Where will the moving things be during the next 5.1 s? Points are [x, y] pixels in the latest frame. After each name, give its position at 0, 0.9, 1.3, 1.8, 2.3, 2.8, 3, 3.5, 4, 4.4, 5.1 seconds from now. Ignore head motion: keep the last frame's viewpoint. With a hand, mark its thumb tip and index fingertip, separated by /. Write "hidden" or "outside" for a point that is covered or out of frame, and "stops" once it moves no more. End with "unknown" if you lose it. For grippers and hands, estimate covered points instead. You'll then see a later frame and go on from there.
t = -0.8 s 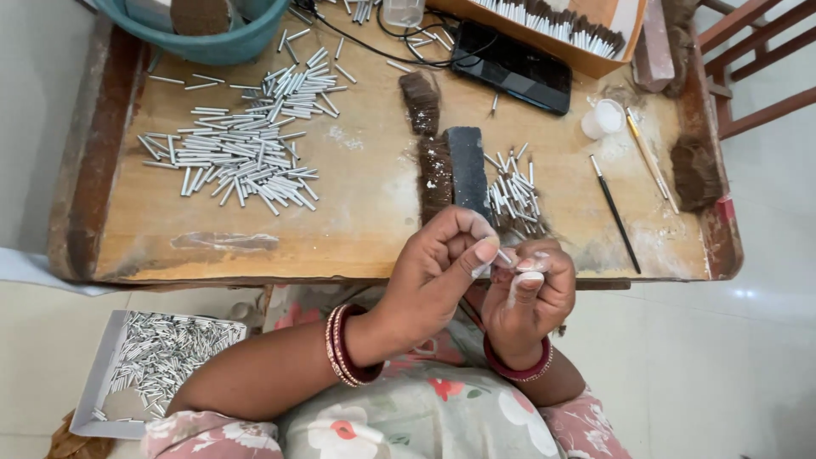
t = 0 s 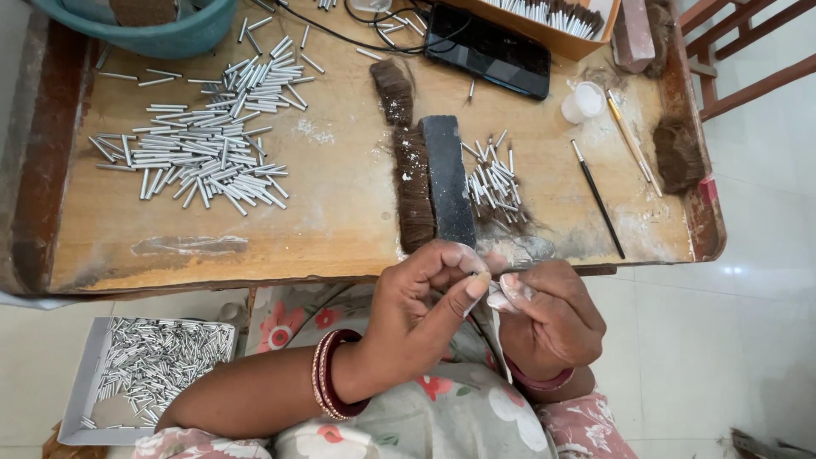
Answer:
small silver metal tube: hidden hidden hidden hidden hidden hidden hidden hidden hidden [458, 211] [488, 286]
left hand: [475, 283]/[479, 275] [473, 290]/[480, 284] [432, 256]/[420, 192] [434, 274]/[406, 199] [401, 274]/[400, 235] [413, 277]/[409, 254] [442, 287]/[432, 282] [451, 287]/[443, 291] [262, 137]/[265, 128] [437, 220]/[438, 208] [465, 277]/[472, 274]
right hand: [494, 289]/[513, 281] [489, 291]/[506, 283] [506, 223]/[526, 207] [447, 267]/[463, 249] [424, 257]/[432, 255] [460, 266]/[468, 258] [468, 289]/[482, 279] [446, 292]/[458, 278] [520, 282]/[527, 267] [514, 286]/[516, 270] [510, 296]/[531, 293]

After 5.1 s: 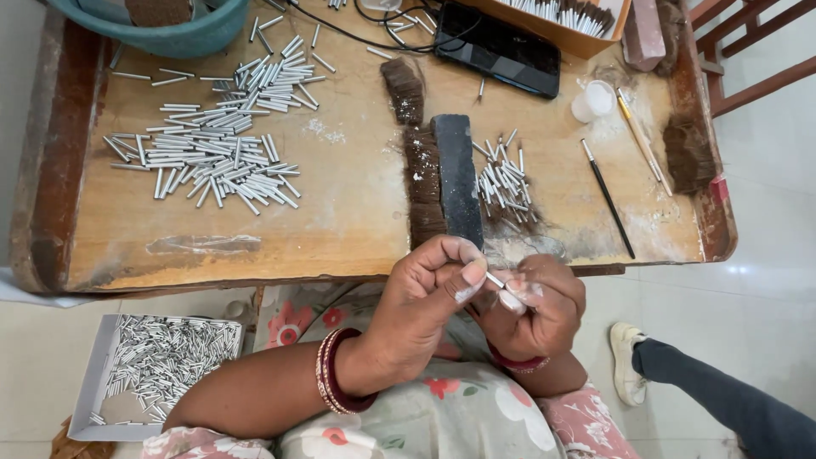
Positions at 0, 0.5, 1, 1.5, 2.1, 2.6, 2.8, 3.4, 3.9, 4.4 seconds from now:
left hand: [472, 270]/[479, 267] [472, 285]/[479, 274] [469, 290]/[477, 283] [428, 265]/[410, 176] [401, 259]/[377, 197] [421, 262]/[417, 249] [421, 268]/[413, 239] [460, 290]/[450, 298] [287, 97]/[291, 95] [400, 176]/[415, 158]
right hand: [517, 289]/[538, 286] [502, 285]/[521, 287] [490, 284]/[505, 281] [492, 230]/[512, 210] [437, 261]/[440, 251] [441, 248]/[448, 247] [475, 265]/[486, 256] [463, 286]/[475, 278] [539, 273]/[543, 258] [528, 271]/[531, 259]

